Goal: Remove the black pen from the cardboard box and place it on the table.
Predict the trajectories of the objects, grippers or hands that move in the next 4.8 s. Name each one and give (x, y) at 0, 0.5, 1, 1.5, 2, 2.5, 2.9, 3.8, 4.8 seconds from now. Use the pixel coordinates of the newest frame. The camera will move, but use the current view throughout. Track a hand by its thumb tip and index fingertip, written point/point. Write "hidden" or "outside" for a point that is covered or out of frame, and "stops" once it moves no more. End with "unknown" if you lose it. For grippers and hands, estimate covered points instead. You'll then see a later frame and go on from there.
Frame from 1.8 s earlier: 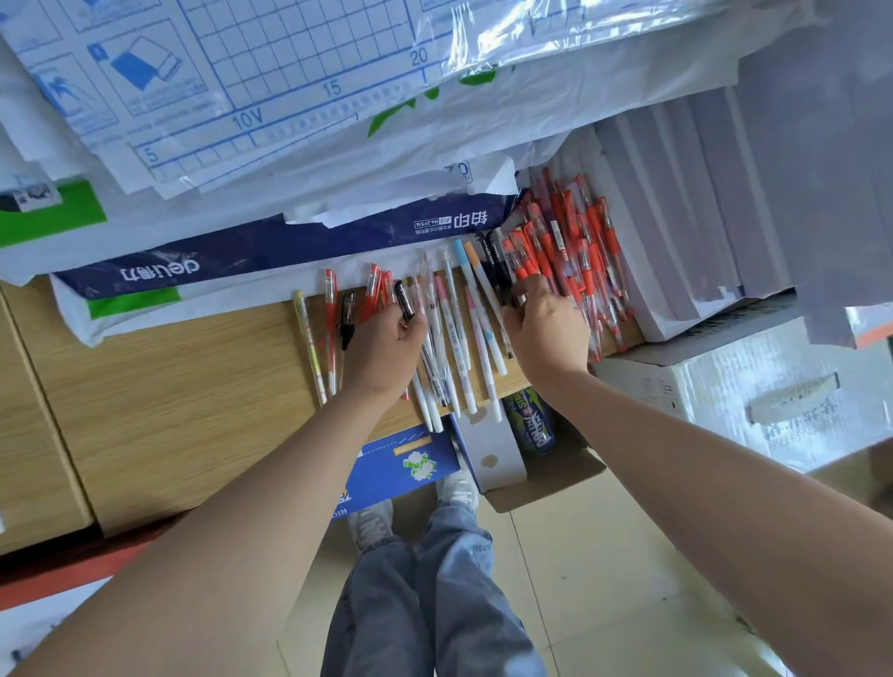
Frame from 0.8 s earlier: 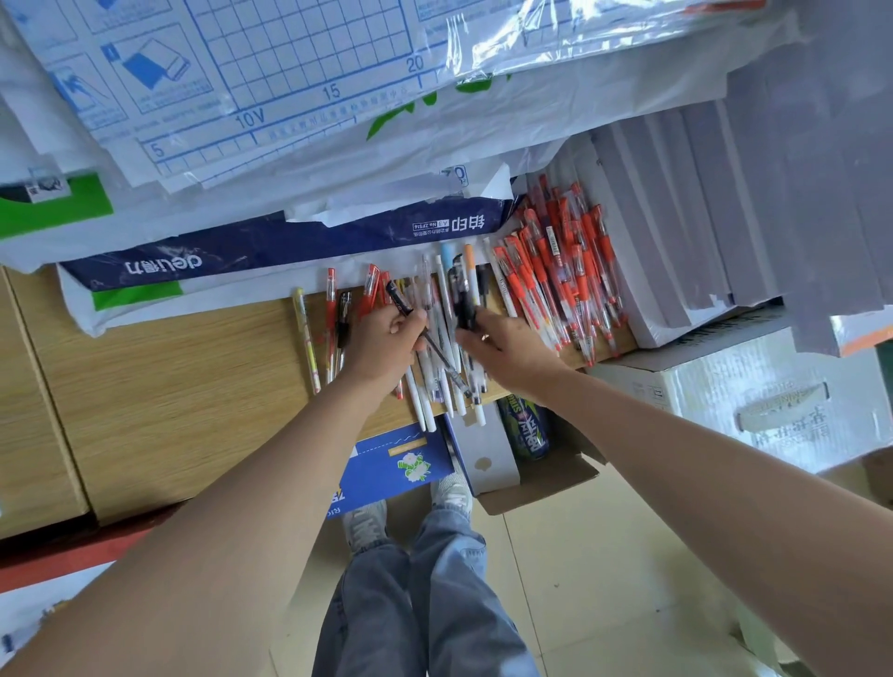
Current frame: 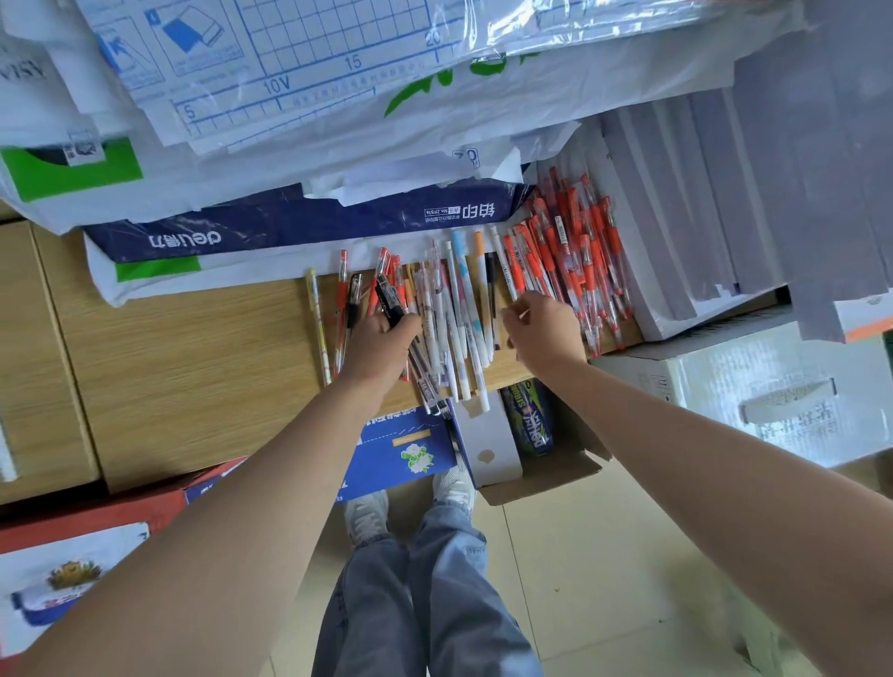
bunch of black pens: (410, 342) (414, 345) (423, 339) (371, 343) (415, 326) (401, 314) (311, 346) (53, 463) (129, 371)
left hand: (419, 319)/(401, 338) (422, 325)/(405, 337) (431, 307)/(410, 333) (378, 325)/(377, 355) (347, 345)/(339, 334) (365, 341)/(363, 358) (311, 369)/(313, 377) (17, 414)/(23, 407) (82, 389)/(96, 360)
right hand: (509, 307)/(512, 317) (494, 317)/(503, 331) (450, 350)/(447, 352) (377, 375)/(385, 386) (410, 343)/(420, 353) (401, 339)/(408, 352) (320, 376)/(322, 382) (39, 483)/(57, 487) (121, 388)/(147, 371)

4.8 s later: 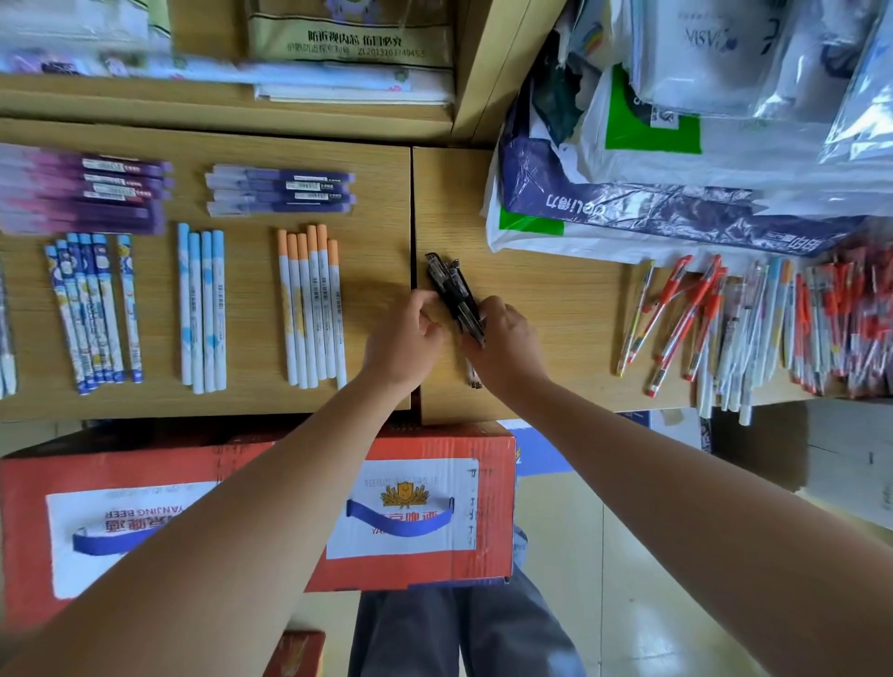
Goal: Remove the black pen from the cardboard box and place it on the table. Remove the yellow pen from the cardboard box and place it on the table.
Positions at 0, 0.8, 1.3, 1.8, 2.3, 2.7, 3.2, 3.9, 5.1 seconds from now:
bunch of black pens: (465, 314) (474, 322) (493, 326) (491, 331) (496, 333) (504, 320) (504, 320) (504, 320) (490, 325)
yellow pen: (635, 317) (635, 317) (635, 317) (635, 317) (635, 317) (635, 317) (635, 317) (632, 314) (545, 337)
yellow pen: hidden hidden hidden hidden hidden hidden hidden (714, 320) (551, 330)
left hand: (439, 321)/(442, 296) (463, 321)/(457, 279) (470, 321)/(472, 294) (465, 328)/(464, 297) (477, 335)/(471, 302) (541, 337)/(556, 318) (639, 339)/(644, 325) (630, 341)/(615, 346) (510, 351)/(488, 313)
right hand: (465, 328)/(480, 317) (478, 337)/(499, 319) (478, 334)/(515, 315) (495, 336)/(527, 324) (518, 351)/(523, 342) (618, 358)/(615, 354) (724, 351)/(719, 347) (716, 347)/(728, 352) (542, 338)/(563, 325)

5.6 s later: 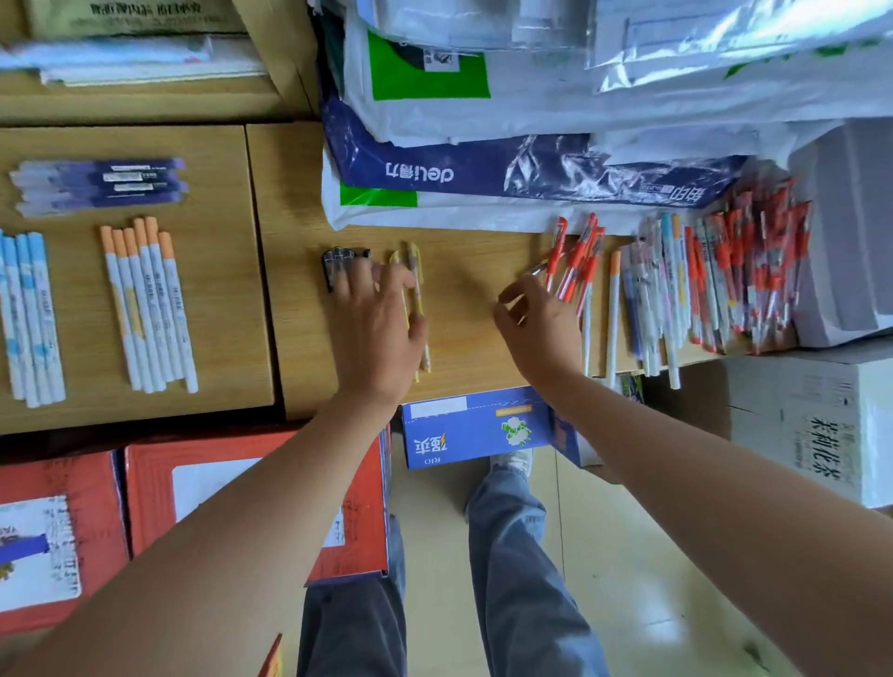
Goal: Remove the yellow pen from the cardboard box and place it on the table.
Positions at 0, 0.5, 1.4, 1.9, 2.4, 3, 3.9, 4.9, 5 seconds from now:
bunch of black pens: (345, 272) (351, 311) stops
white pen with orange cap: (613, 315) (613, 315) (616, 324) (638, 330) (631, 325) (645, 315) (327, 371) (196, 325) (198, 325)
white pen with orange cap: (681, 272) (681, 272) (681, 272) (681, 272) (664, 270) (641, 291) (367, 376) (218, 314) (218, 312)
left hand: (410, 310)/(405, 289) (532, 269)/(528, 265) (561, 323)/(533, 321) (640, 290)/(614, 318) (625, 280)/(611, 310) (630, 267)/(629, 295) (288, 316)/(279, 328) (102, 334)/(85, 303) (118, 338)/(93, 298)
right hand: (498, 303)/(504, 301) (570, 314)/(590, 324) (595, 319)/(617, 329) (611, 333)/(629, 340) (676, 302)/(692, 302) (659, 324)/(661, 322) (363, 386)/(364, 401) (204, 331)/(219, 334) (205, 333)/(220, 334)

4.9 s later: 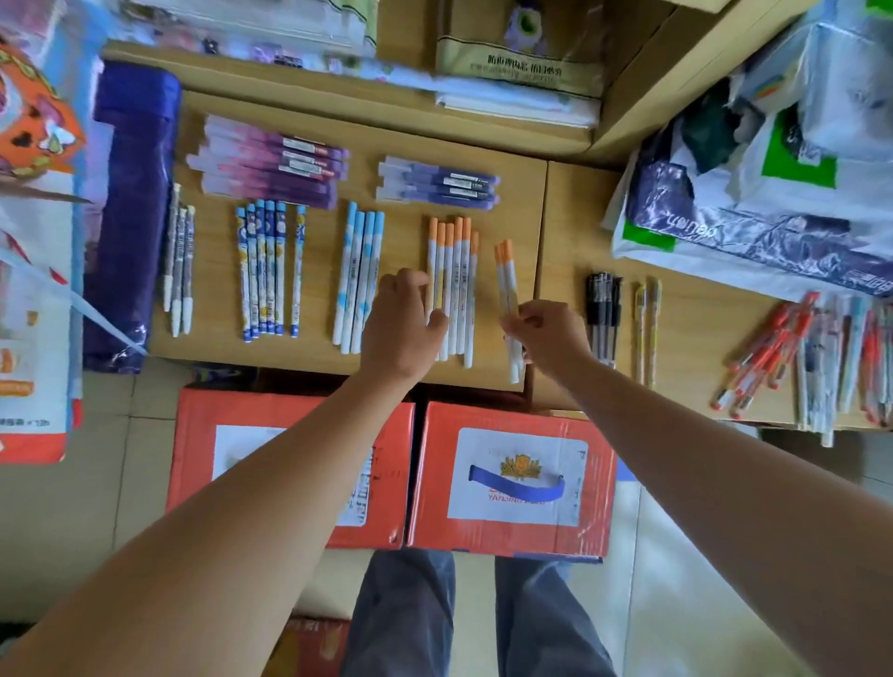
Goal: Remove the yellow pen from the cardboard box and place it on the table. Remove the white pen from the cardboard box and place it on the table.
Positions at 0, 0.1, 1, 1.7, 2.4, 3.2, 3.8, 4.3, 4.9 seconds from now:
white pen with orange cap: (505, 313) (494, 313) (478, 316) (478, 316) (478, 316) (478, 316) hidden hidden hidden
white pen with orange cap: (513, 307) (504, 305) (486, 313) (486, 313) (486, 313) (486, 313) hidden hidden hidden
bunch of white pens: hidden hidden hidden hidden (806, 366) (826, 374) (852, 373) (862, 375) (864, 376)
left hand: (439, 305)/(422, 277) (441, 310)/(421, 274) (457, 305)/(457, 283) (741, 388)/(749, 371) (778, 372)/(776, 352) (832, 343)/(840, 365) (881, 344)/(852, 362) (868, 349)/(865, 365) (875, 346)/(864, 361)
right hand: (501, 319)/(504, 324) (489, 320)/(497, 324) (529, 317)/(515, 315) (804, 406)/(790, 395) (804, 390)/(814, 395) (830, 369)/(843, 380) (854, 390)/(864, 395) (859, 377)/(863, 379) (860, 374)/(862, 381)

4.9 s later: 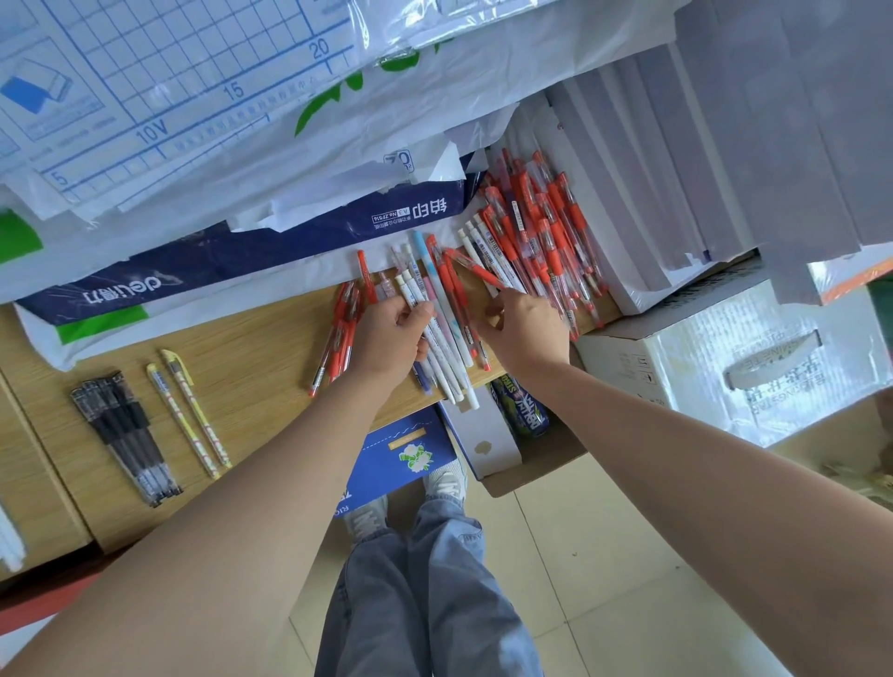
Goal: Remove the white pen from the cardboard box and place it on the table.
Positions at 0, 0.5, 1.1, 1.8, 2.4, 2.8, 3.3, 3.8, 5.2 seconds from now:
bunch of white pens: (434, 338) (431, 338) (430, 337) (429, 341) (427, 337) (418, 337) (410, 351) (402, 349) (346, 366)
pair of white pens: (493, 254) (493, 254) (493, 254) (493, 254) (493, 254) (493, 254) (493, 254) (498, 283) (343, 377)
left hand: (426, 299)/(431, 318) (420, 300)/(420, 324) (420, 298)/(420, 322) (420, 301)/(419, 325) (419, 298)/(423, 317) (409, 303)/(411, 322) (418, 307)/(426, 322) (404, 313)/(415, 333) (342, 322)/(356, 339)
right hand: (478, 312)/(498, 311) (504, 303)/(515, 290) (499, 310)/(513, 293) (493, 308)/(510, 301) (477, 300)/(485, 311) (422, 345)/(425, 337) (407, 370)/(446, 381) (521, 308)/(529, 295) (388, 381)/(407, 397)

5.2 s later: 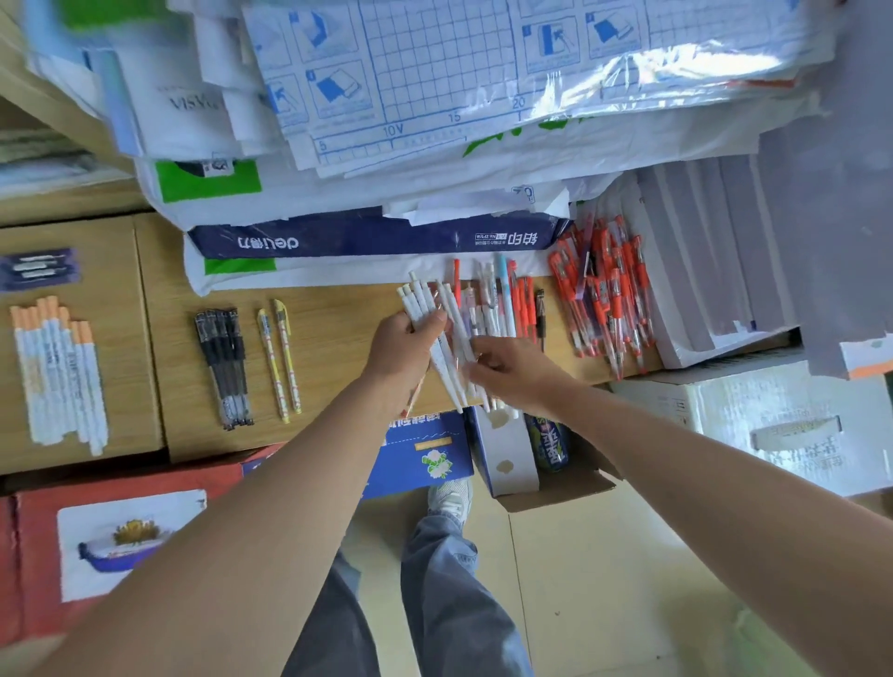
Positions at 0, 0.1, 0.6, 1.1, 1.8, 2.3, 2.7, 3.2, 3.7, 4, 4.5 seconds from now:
bunch of black pens: (223, 366) (223, 366) (223, 366) (223, 366) (223, 366) (223, 366) (223, 366) (223, 366) (223, 334) (251, 329) (265, 334)
bunch of white pens: (434, 343) (405, 344) (187, 410) outside outside outside outside outside (49, 395) (88, 389) (126, 380)
pair of white pens: (462, 335) (423, 348) (65, 462) outside outside outside (11, 385) (2, 374) (90, 372) (135, 364) (126, 367)
left hand: (444, 306)/(445, 325) (411, 308)/(415, 327) (187, 372)/(191, 395) outside outside outside outside outside (47, 357)/(69, 374) (85, 352)/(106, 373) (133, 347)/(146, 370)
right hand: (466, 365)/(481, 379) (436, 366)/(439, 378) (214, 419)/(212, 444) outside outside (109, 394)/(120, 408) (120, 375)/(132, 364) (116, 364)/(131, 358) (188, 369)/(199, 366) (223, 367)/(233, 364) (214, 371)/(234, 352)

